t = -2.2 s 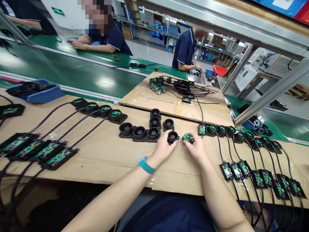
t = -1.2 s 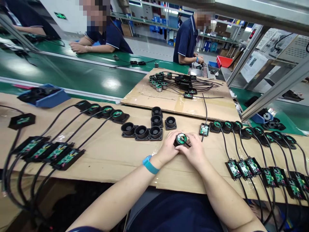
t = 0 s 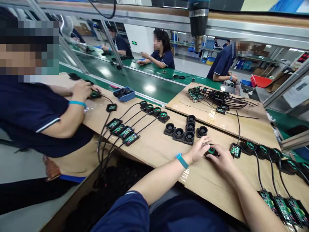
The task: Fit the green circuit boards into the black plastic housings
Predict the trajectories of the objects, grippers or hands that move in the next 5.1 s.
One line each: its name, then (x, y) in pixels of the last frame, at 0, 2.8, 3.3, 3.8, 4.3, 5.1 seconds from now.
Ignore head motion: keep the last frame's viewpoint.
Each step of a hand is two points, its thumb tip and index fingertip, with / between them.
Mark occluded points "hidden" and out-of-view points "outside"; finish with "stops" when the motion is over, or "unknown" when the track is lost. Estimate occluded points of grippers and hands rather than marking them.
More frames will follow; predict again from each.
black plastic housing: (211, 153) hidden (130, 106) stops
green circuit board with cable: (212, 151) hidden (129, 103) stops
black plastic housing: (169, 128) (169, 128) (169, 128) (170, 128) (169, 133) (201, 151)
green circuit board with cable: hidden hidden (195, 98) (198, 102) (213, 153) (213, 155)
right hand: (208, 153)/(208, 147) (213, 162)/(213, 159) (196, 103)/(198, 98) (196, 105)/(199, 102) (210, 156)/(212, 152) (211, 158)/(210, 149)

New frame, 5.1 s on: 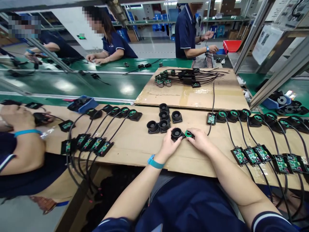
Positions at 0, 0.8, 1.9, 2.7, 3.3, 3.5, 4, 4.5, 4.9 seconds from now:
black plastic housing: (176, 134) (179, 136) (178, 136) (183, 132) (179, 138) (180, 139) (180, 138) (198, 123) (212, 119)
green circuit board with cable: (189, 134) (180, 134) (179, 135) (184, 131) (179, 137) (181, 137) (180, 136) (198, 121) (210, 117)
left hand: (181, 137)/(175, 128) (181, 138)/(180, 129) (183, 150)/(176, 128) (164, 143)/(167, 129) (166, 142)/(170, 130) (173, 145)/(173, 131) (182, 141)/(180, 130) (196, 125)/(198, 117) (209, 122)/(210, 112)
right hand: (188, 137)/(185, 129) (179, 139)/(179, 129) (178, 140)/(178, 134) (179, 138)/(181, 131) (178, 143)/(179, 135) (183, 138)/(185, 132) (195, 166)/(201, 153) (202, 187)/(199, 167) (248, 128)/(245, 124)

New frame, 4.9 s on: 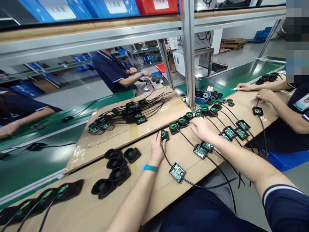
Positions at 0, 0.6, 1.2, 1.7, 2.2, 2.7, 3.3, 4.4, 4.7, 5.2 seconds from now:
black plastic housing: (164, 136) (164, 136) (164, 136) (164, 135) (164, 135) (168, 131) stops
green circuit board with cable: (164, 134) (164, 134) (164, 134) (164, 134) (164, 134) (168, 129) stops
black plastic housing: (132, 155) (132, 155) (132, 155) (132, 155) (132, 155) (132, 155) (132, 155) (131, 151) (143, 150) (146, 151)
left hand: (165, 139)/(161, 130) (165, 140)/(161, 131) (165, 139)/(161, 130) (165, 139)/(161, 130) (166, 139)/(160, 131) (170, 134)/(165, 126) (189, 171)/(183, 156) (137, 156)/(130, 149) (140, 158)/(140, 153) (143, 159)/(144, 156)
right hand: (191, 127)/(189, 125) (191, 119)/(187, 114) (190, 121)/(186, 116) (192, 121)/(187, 117) (195, 126)/(195, 117) (219, 144)/(218, 137) (205, 154)/(203, 148) (153, 141)/(151, 134) (112, 127)/(106, 123) (104, 130)/(103, 124)

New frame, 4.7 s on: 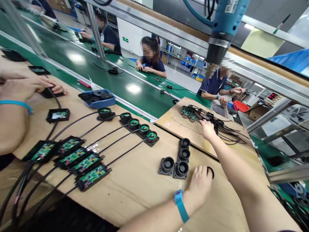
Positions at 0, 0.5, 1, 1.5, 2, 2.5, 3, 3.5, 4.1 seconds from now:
black plastic housing: (209, 173) (210, 177) (209, 175) (201, 171) (199, 168) (208, 180) (210, 183) (206, 177) (206, 179)
green circuit board with cable: hidden (193, 119) (229, 162) (206, 189) (203, 192) (213, 182) (209, 181) (205, 174) (205, 176)
left hand: (207, 180)/(210, 176) (208, 183)/(210, 182) (208, 182)/(211, 168) (207, 178)/(202, 164) (205, 176)/(199, 162) (210, 186)/(213, 174) (207, 185)/(215, 176) (209, 184)/(211, 171) (210, 186)/(212, 172)
right hand: (201, 128)/(200, 121) (191, 122)/(194, 118) (227, 168)/(227, 156) (211, 200)/(207, 185) (207, 202)/(206, 190) (216, 190)/(220, 180) (209, 187)/(218, 185) (220, 189)/(219, 191) (221, 190)/(220, 191)

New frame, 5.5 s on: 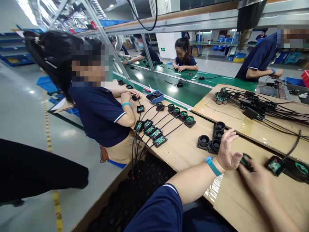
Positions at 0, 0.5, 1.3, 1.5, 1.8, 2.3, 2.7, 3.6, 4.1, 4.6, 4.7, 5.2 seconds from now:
black plastic housing: hidden (244, 165) (204, 116) (200, 125) (197, 127) (194, 123) stops
green circuit board with cable: hidden (242, 162) (206, 114) (201, 123) (197, 125) (195, 121) stops
black plastic housing: (204, 142) (204, 142) (204, 142) (204, 142) (204, 142) (204, 142) (203, 143) (203, 159) (223, 165) (222, 162) (224, 161) (225, 164)
green circuit board with cable: hidden hidden hidden hidden hidden hidden (220, 99) (250, 147) (241, 177) (239, 179) (241, 180) (237, 179)
left hand: (243, 159)/(239, 137) (237, 160)/(234, 141) (197, 173)/(199, 175) (173, 153)/(171, 153) (170, 154)/(169, 144) (186, 148)/(184, 137) (199, 157)/(205, 142) (207, 167)/(207, 155) (228, 172)/(227, 158) (247, 191)/(239, 175) (248, 193)/(240, 176) (244, 192)/(233, 174)

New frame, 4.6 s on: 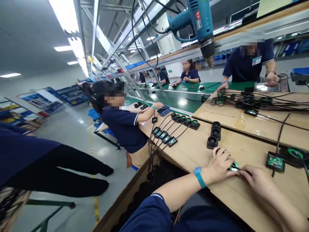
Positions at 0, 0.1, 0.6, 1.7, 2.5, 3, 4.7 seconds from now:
black plastic housing: (220, 153) (221, 153) (222, 155) (221, 153) (229, 156) (230, 154) (234, 157)
green circuit board with cable: (234, 166) (235, 167) (230, 165) (229, 164) (245, 161) (246, 162) (233, 157)
left hand: (241, 175)/(234, 163) (241, 176)/(235, 164) (237, 175)/(228, 162) (231, 171)/(229, 160) (236, 163)/(229, 149) (237, 160)/(228, 147) (239, 174)/(230, 147)
right hand: (241, 170)/(243, 179) (241, 171)/(245, 180) (234, 167)/(231, 167) (232, 167)/(231, 164) (242, 164)/(244, 161) (241, 163)/(243, 158) (231, 161)/(232, 158)

